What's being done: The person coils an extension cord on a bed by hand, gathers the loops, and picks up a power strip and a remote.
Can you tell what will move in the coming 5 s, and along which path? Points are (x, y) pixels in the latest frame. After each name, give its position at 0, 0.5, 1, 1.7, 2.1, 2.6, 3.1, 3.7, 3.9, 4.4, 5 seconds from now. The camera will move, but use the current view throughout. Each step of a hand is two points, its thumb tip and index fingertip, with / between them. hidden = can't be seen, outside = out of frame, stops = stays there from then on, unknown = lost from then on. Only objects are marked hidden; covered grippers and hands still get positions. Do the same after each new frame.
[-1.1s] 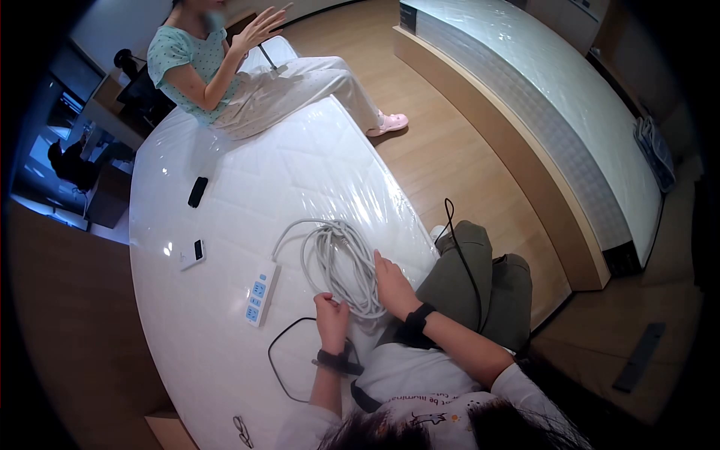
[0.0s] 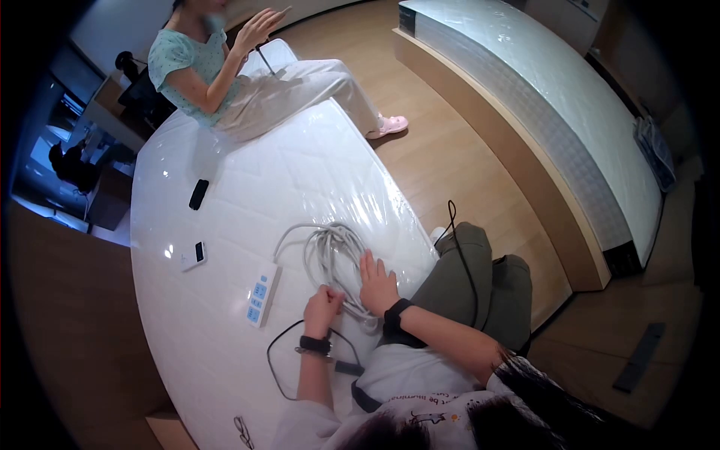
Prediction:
white power strip with blue sockets: (261, 295) (268, 281) (260, 277) (331, 306) (332, 301) (326, 299) (329, 297) (353, 287) (352, 284) (353, 282) (347, 284)
coiled gray extension cord: (339, 268) (337, 269) (335, 268) (337, 260) (338, 260) (339, 261) (346, 264) (368, 252) stops
left hand: (342, 295)/(333, 297) (282, 284)/(258, 253) (276, 273)/(254, 269) (323, 275)/(290, 280) (323, 283)/(310, 274) (315, 282)/(303, 276) (334, 286)/(330, 279) (358, 274)/(355, 265) (358, 272)/(354, 265) (362, 270)/(355, 264) (368, 285)/(323, 277)
right hand: (367, 285)/(364, 257) (367, 286)/(365, 257) (366, 289)/(366, 256) (366, 286)/(366, 256) (364, 290)/(367, 256) (361, 292)/(367, 257) (367, 283)/(382, 256) (380, 270)/(381, 260) (380, 268)/(386, 256) (380, 269)/(387, 255) (397, 245)/(384, 259)

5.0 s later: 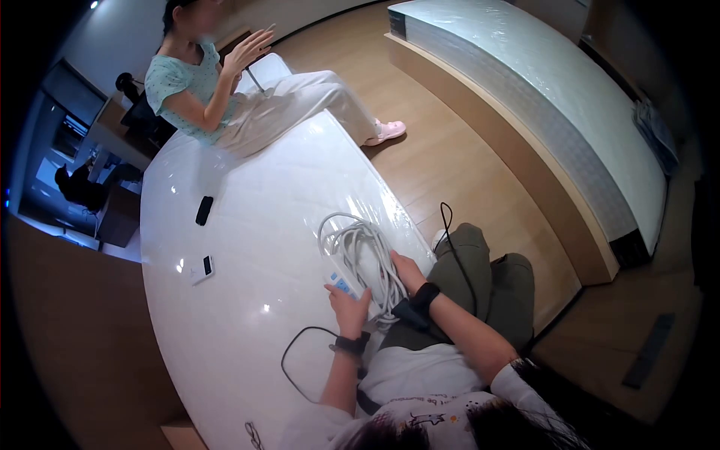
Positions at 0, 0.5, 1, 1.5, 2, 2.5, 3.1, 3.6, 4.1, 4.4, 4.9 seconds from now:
white power strip with blue sockets: (348, 291) (263, 311) (198, 366) (206, 376) (206, 376) (206, 376) (206, 376) (206, 376) (206, 376) (206, 376) hidden
coiled gray extension cord: (367, 262) (364, 271) (364, 271) (366, 267) (364, 269) (327, 288) (317, 290) (301, 296) stops
left hand: (367, 291)/(323, 285) (279, 315)/(246, 305) (191, 348)/(170, 350) (369, 275)/(341, 258) (347, 278)/(332, 270) (292, 308)/(281, 298) (293, 303)/(278, 289) (361, 317)/(356, 300) (211, 265)/(207, 261) (209, 237)/(199, 229) (220, 212)/(195, 211)
right hand: (393, 251)/(381, 265) (393, 253)/(385, 261) (391, 254)/(384, 264) (387, 257)/(392, 250) (382, 270)/(388, 254) (385, 269)/(384, 264) (385, 268)/(383, 264) (405, 258)/(400, 257) (453, 225)/(449, 223) (530, 219)/(529, 216) (594, 284)/(595, 280)

